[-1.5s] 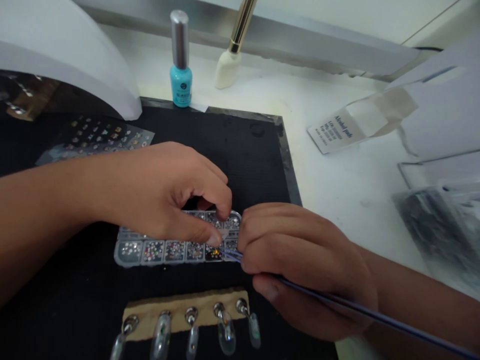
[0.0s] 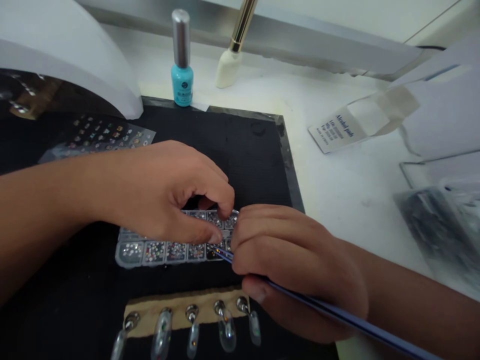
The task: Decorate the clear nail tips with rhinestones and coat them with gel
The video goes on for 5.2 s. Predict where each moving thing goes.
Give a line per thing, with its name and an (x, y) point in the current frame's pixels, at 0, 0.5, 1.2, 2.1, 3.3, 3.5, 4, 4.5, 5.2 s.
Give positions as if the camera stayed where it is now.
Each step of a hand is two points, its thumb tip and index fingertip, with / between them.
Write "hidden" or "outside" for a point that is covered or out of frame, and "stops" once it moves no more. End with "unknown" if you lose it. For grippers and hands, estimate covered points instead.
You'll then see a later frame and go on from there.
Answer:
blue-purple tweezers: (330, 310) (333, 312) (333, 308) (333, 311) (339, 300) (354, 308) hidden hidden hidden
left hand: (253, 227)/(255, 233) (251, 228)/(254, 233) (253, 230)/(253, 233) (253, 233)/(254, 231) (254, 235)/(255, 234) (255, 232)/(254, 230) (231, 234)/(239, 205) (85, 343)/(93, 330) (156, 311)/(157, 312)
right hand: (275, 277)/(279, 292) (277, 272)/(278, 291) (282, 277)/(281, 293) (282, 269)/(288, 298) (285, 274)/(288, 294) (293, 280)/(292, 296) unknown

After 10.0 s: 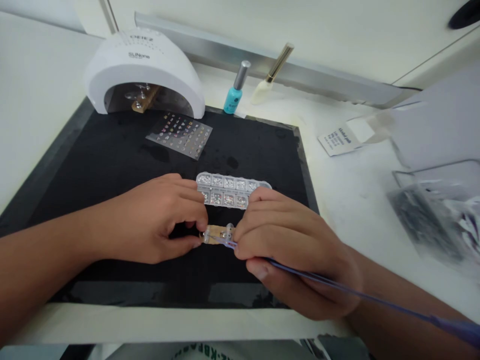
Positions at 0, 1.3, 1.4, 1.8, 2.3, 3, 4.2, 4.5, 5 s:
blue-purple tweezers: (341, 287) hidden hidden (297, 210) (290, 222) stops
turquoise gel bottle: (233, 100) (233, 100) (233, 100) (233, 100) (233, 100) hidden (189, 178) (182, 186) hidden
left hand: (235, 231)/(235, 240) (216, 192)/(214, 194) (216, 201)/(222, 200) (218, 206)/(231, 185) (239, 155)/(235, 141) unknown
right hand: (280, 252)/(277, 265) (430, 250)/(421, 239) (461, 208)/(454, 194) (330, 202)/(333, 190) (341, 200)/(323, 189) (384, 207)/(359, 193) (276, 173)/(284, 165) (283, 171)/(285, 161) (239, 186)/(240, 175)

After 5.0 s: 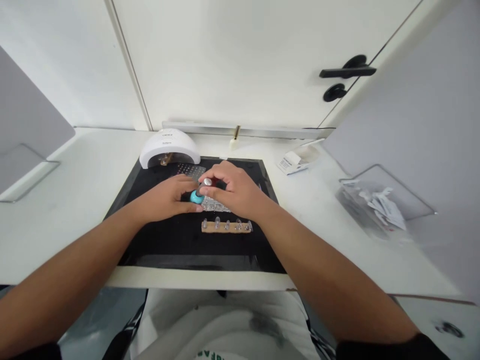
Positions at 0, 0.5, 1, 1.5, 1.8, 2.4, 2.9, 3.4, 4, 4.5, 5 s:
turquoise gel bottle: (197, 197) (201, 209) (207, 210) stops
silver bottle cap with brush: (205, 185) (205, 195) (219, 189) (226, 188) (228, 189) (232, 196) stops
left hand: (240, 210)/(236, 203) (237, 225)/(235, 219) (236, 228)/(235, 223) (235, 229)/(232, 223) (234, 229)/(232, 224) (228, 228)/(229, 222) stops
right hand: (235, 192)/(235, 189) (231, 208)/(239, 207) (237, 200)/(245, 204) (240, 194)/(248, 199) (241, 193)/(248, 199) (243, 199)/(253, 206) (240, 203)/(250, 208) (240, 201)/(250, 208) stops

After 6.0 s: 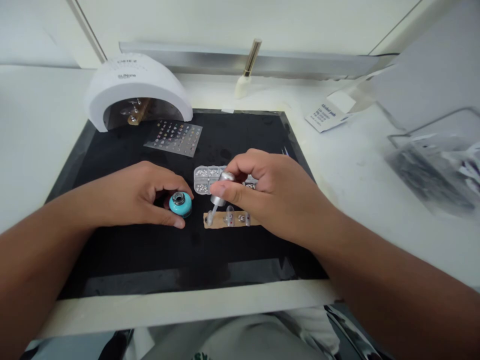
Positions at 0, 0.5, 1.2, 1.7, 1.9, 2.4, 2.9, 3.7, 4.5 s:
silver bottle cap with brush: (223, 188) (225, 182) (227, 186) (224, 183) (226, 180) (225, 187) (224, 178) (223, 181) (223, 184)
left hand: (224, 223)/(211, 212) (222, 225)/(225, 209) stops
right hand: (236, 185)/(265, 198) (246, 177)/(264, 192) (239, 181)/(268, 195) (246, 181)/(266, 192) (242, 177)/(267, 190) (238, 182)/(268, 195) (249, 175)/(268, 189) (244, 178)/(264, 192) (244, 182)/(266, 195)

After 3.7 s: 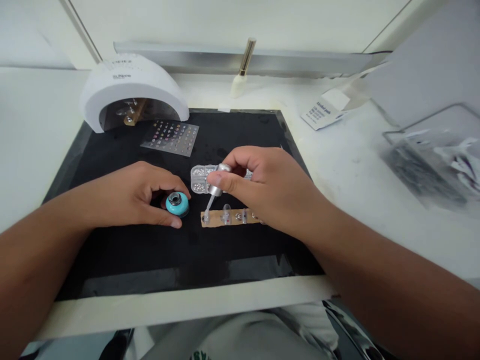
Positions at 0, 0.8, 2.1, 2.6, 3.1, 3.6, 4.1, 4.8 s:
turquoise gel bottle: (177, 204) (177, 204) (176, 204) (175, 203) (171, 197) (175, 199) (176, 197) (184, 191)
silver bottle cap with brush: (220, 180) (219, 183) (218, 183) (221, 171) (214, 158) (212, 166) (187, 185) (203, 167)
left hand: (221, 225)/(221, 209) (221, 224)/(222, 210) (221, 225)/(222, 209) (221, 223)/(223, 209) (227, 214)/(215, 205) (233, 211)/(209, 203) (234, 207)/(219, 199) (244, 208)/(229, 197)
right hand: (241, 176)/(261, 190) (240, 180)/(263, 193) (236, 177)/(260, 192) (252, 166)/(266, 180) (268, 162)/(266, 163) (263, 166)/(255, 163) (227, 189)/(231, 187) (247, 178)/(244, 171)

